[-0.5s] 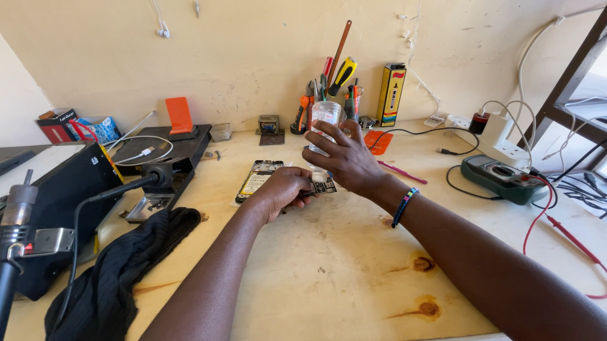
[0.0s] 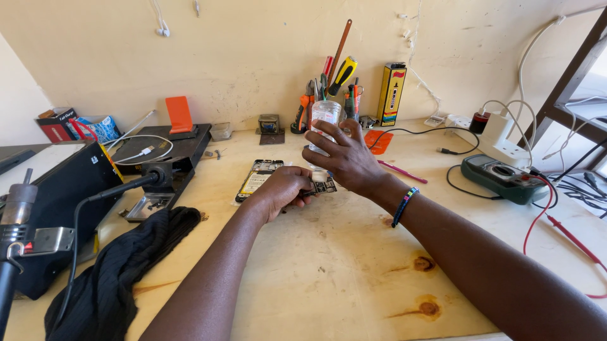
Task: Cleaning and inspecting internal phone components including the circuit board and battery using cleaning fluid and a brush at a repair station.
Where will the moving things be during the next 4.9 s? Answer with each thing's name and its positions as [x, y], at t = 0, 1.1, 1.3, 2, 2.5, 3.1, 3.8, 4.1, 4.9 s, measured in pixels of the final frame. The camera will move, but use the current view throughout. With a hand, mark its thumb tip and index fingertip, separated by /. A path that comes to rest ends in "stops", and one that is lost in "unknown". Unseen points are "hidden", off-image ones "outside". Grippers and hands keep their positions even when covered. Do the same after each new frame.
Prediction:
clear plastic bottle with white cap: [323, 138] [324, 138] [323, 139] [301, 124] [300, 134] stops
phone circuit board: [321, 188] [321, 187] [321, 188] [323, 187] [324, 187] [323, 183] [313, 179] stops
pink toothbrush: [402, 172] [402, 172] [402, 172] [402, 172] [402, 172] [364, 154] [333, 181] [332, 179] [333, 172]
right hand: [329, 150]/[298, 150] [330, 150]/[298, 149] [330, 150]/[297, 150] [291, 134]/[305, 108] [359, 148]/[359, 140] [370, 161]/[365, 155] [341, 183]/[328, 179] [343, 183]/[329, 182] [346, 173]/[337, 172]

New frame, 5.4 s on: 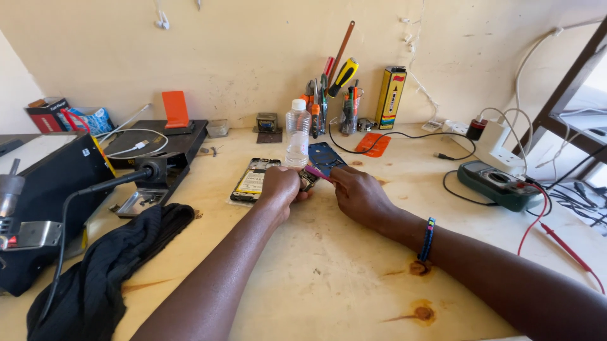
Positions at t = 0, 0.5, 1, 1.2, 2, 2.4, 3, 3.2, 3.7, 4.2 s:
phone circuit board: [307, 178] [309, 178] [308, 176] [307, 176] [308, 169] [313, 169] [300, 160] stops
left hand: [300, 182]/[301, 172] [303, 182]/[304, 177] [299, 179]/[301, 174] [301, 181]/[302, 172] [303, 178]/[304, 166] [306, 179]/[308, 167] [296, 172]/[293, 160] [297, 169]/[293, 158] [298, 169]/[295, 156] [293, 171]/[293, 157]
right hand: [339, 183]/[327, 180] [338, 183]/[322, 177] [338, 184]/[325, 178] [340, 182]/[326, 179] [342, 175]/[337, 175] [339, 178]/[336, 179] [343, 181]/[335, 180] [344, 179]/[336, 178] [341, 172]/[339, 173] [335, 178]/[337, 180]

